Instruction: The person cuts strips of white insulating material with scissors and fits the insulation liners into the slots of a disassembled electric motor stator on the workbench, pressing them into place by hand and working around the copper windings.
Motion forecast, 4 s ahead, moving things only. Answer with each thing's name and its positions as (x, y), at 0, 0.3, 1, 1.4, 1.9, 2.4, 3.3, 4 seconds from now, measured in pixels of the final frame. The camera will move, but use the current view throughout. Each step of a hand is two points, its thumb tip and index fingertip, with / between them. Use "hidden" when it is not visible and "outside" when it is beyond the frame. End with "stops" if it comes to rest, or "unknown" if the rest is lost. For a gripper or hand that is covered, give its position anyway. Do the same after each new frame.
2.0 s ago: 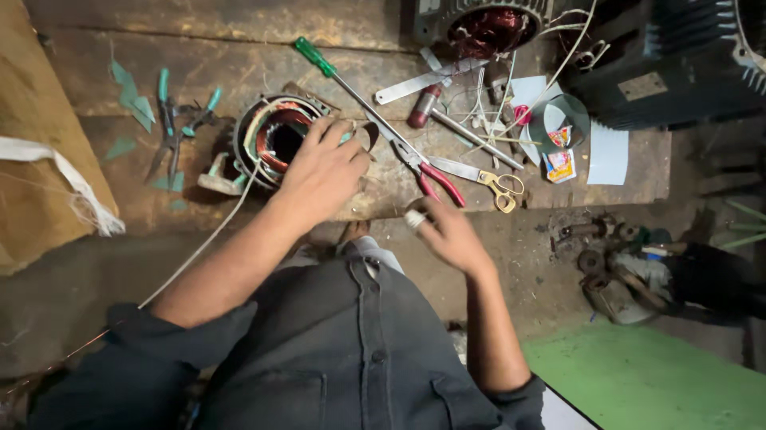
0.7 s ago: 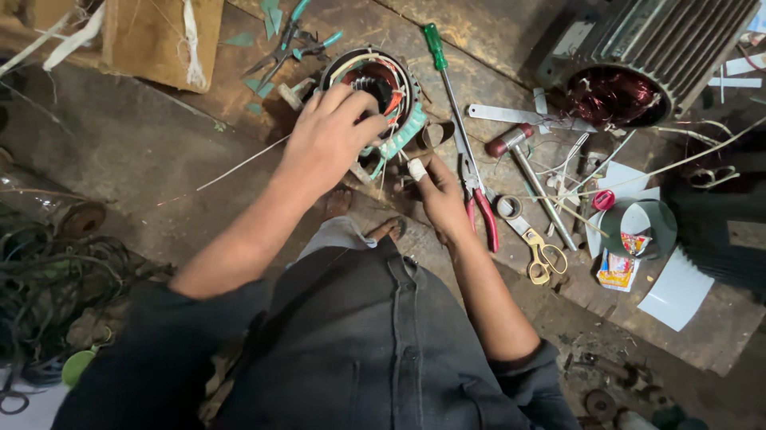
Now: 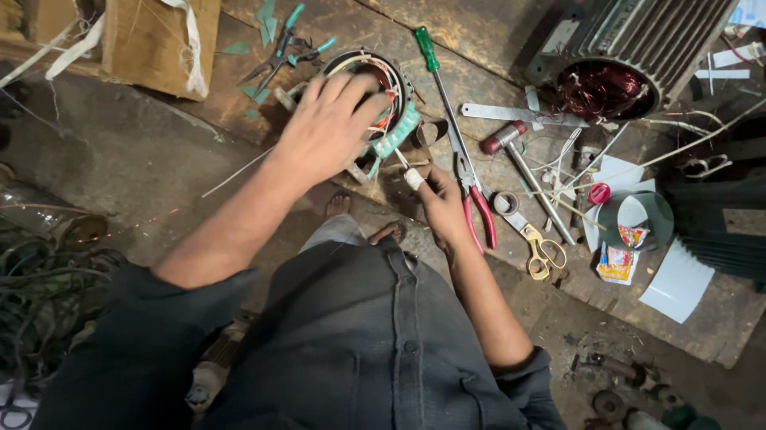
small green motor stator with copper windings: (365, 102) (366, 111) (370, 114) (372, 118) (372, 123) (373, 116) (354, 99) (359, 96)
white insulating sleeve: hidden hidden hidden hidden hidden hidden (488, 211) (428, 257)
left hand: (360, 138)/(382, 102) (364, 140)/(404, 79) (368, 140)/(401, 114) (369, 139)/(394, 121) (372, 139)/(388, 119) (381, 135)/(398, 109) (370, 122)/(389, 111) (375, 148)/(395, 138)
right hand: (413, 179)/(408, 181) (409, 178)/(402, 172) (402, 178)/(405, 168) (414, 197)/(405, 188) (434, 268)/(428, 258) (572, 199)/(567, 182) (405, 171)/(408, 141) (385, 216)/(403, 212)

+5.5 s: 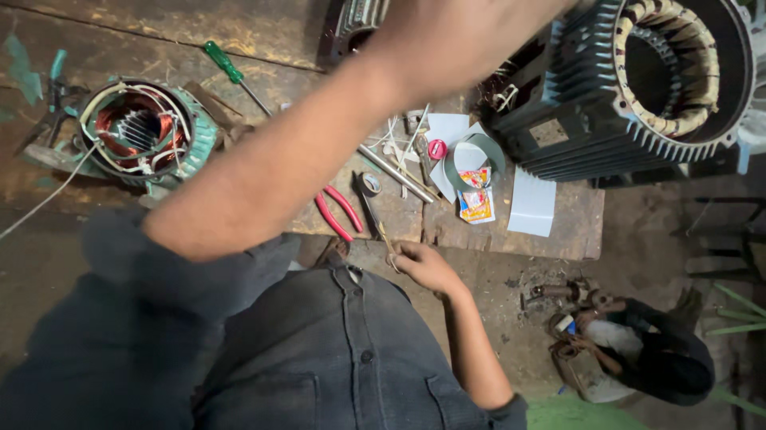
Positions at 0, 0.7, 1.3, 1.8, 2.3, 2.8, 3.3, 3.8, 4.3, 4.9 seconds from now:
gold-handled scissors: (381, 229) (371, 211) (373, 195) stops
white insulating sleeve: hidden (357, 161) (383, 167) (412, 174) (520, 245) (516, 244) (463, 251) (370, 189) (299, 177) (257, 175)
left hand: (537, 14)/outside (342, 176)/(341, 172) (340, 260)/(347, 255) (224, 248)/(240, 229) (379, 269)/(370, 253) (380, 275)/(349, 279) (345, 267)/(340, 201) (268, 191)/(272, 151) (238, 168)/(259, 153) (173, 136)/(188, 123)
right hand: (393, 260)/(396, 264) (378, 247)/(394, 254) (367, 219)/(357, 224) (398, 212)/(389, 205) (445, 253)/(459, 236) (450, 249)/(462, 231) (387, 237)/(399, 225) (331, 182)/(338, 172) (274, 174)/(290, 176) (325, 276)/(339, 243)

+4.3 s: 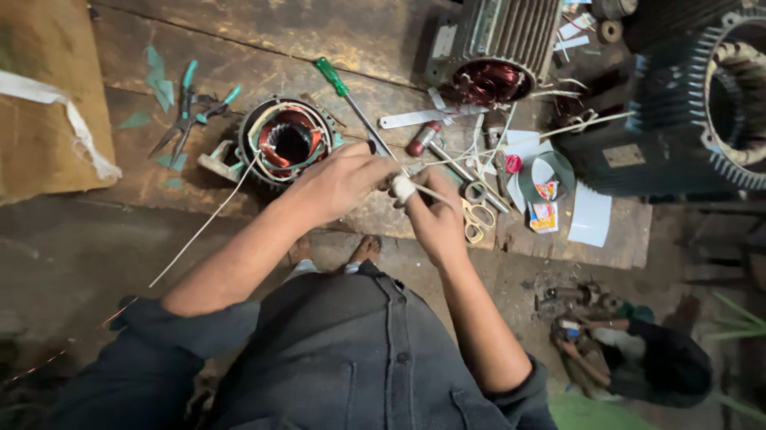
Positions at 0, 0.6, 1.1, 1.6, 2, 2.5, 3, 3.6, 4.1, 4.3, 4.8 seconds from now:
gold-handled scissors: (468, 213) (468, 213) (468, 213) (468, 213) (468, 213) (468, 213) (468, 213) (468, 213) (462, 206) (460, 223) (493, 216)
white insulating sleeve: (425, 191) (387, 187) (356, 183) stops
white insulating sleeve: (574, 127) (574, 127) (579, 140) (441, 241) (415, 231) (401, 245) (419, 240) (507, 238) (477, 187) (486, 183) (486, 194)
thin sleeved copper lead wire: (201, 229) (201, 229) (201, 229) (226, 194) (254, 228) (339, 213) (338, 216) (335, 219) (370, 228) stops
left hand: (374, 181)/(394, 169) (325, 152)/(342, 142) (321, 260)/(315, 252) (227, 171)/(224, 146) (270, 178)/(272, 161) (338, 193)/(334, 176) (362, 224)/(376, 209) (459, 251)/(458, 235) (489, 175)/(481, 166) (495, 175)/(484, 167) (510, 185)/(501, 176)
right hand: (401, 188)/(412, 190) (471, 282)/(481, 254) (517, 145)/(512, 144) (371, 225)/(350, 194) (329, 215)/(311, 184) (395, 253)/(385, 224) (408, 249)/(420, 228) (473, 258)/(486, 244) (480, 240)/(484, 215) (466, 251)/(477, 238) (489, 251)/(486, 254)

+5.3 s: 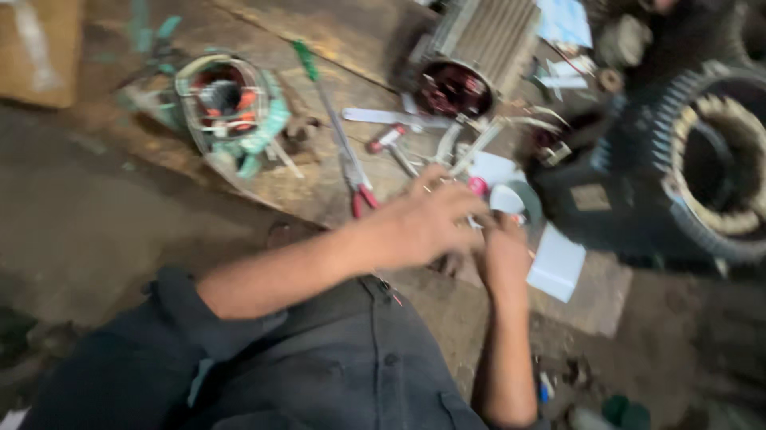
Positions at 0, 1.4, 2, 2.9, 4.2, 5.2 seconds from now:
white insulating sleeve: hidden (585, 261) (541, 276) (430, 238) (319, 199) (191, 154)
left hand: (453, 249)/(470, 244) (395, 237)/(397, 209) (375, 220)/(376, 210) (291, 198)/(316, 177) (227, 169)/(228, 126) (174, 141)/(191, 130)
right hand: (472, 228)/(481, 214) (460, 250)/(471, 230) (411, 241)/(419, 227) (346, 210)/(352, 197) (265, 162)/(273, 161) (167, 285)/(154, 262)

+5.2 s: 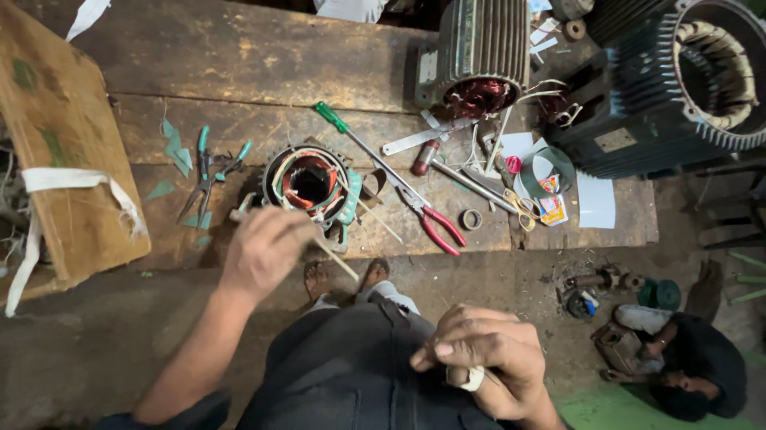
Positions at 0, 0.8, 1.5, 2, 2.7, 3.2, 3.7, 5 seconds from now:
white insulating sleeve: (321, 245) (297, 252) (280, 246) (253, 242) (251, 242) (248, 240) (253, 236) hidden
left hand: (297, 240)/(317, 225) (386, 283)/(373, 277) (334, 263)/(326, 267) (327, 237)/(329, 226) (327, 216)/(332, 203) (329, 211)/(335, 197) (333, 213)/(339, 199) (319, 222)/(316, 207)
right hand: (449, 362)/(440, 350) (436, 283)/(436, 267) (415, 250)/(408, 244) (416, 227)/(413, 229) (360, 226)/(344, 213) (359, 222)/(337, 205) (356, 204)/(355, 211) (445, 231)/(439, 230)

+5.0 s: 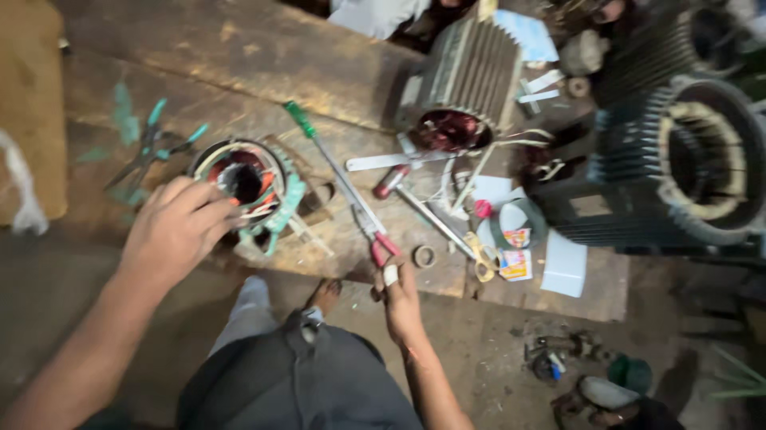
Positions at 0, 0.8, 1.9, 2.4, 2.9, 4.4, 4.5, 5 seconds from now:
white insulating sleeve: (311, 234) (311, 234) (311, 234) (311, 234) (311, 234) (341, 183) (340, 185) hidden
left hand: (236, 225)/(234, 209) (221, 208)/(211, 185) (201, 213)/(206, 197) (244, 253)/(246, 240) (347, 262)/(343, 256) (327, 284)/(309, 254) (331, 274)/(315, 262) (321, 252)/(312, 237)
right hand: (389, 263)/(384, 261) (401, 278)/(396, 277) (363, 335)/(377, 312) (361, 310)/(368, 272) (383, 213)/(380, 198) (382, 206)/(380, 200) (377, 207)/(373, 206) (341, 211)/(319, 208)

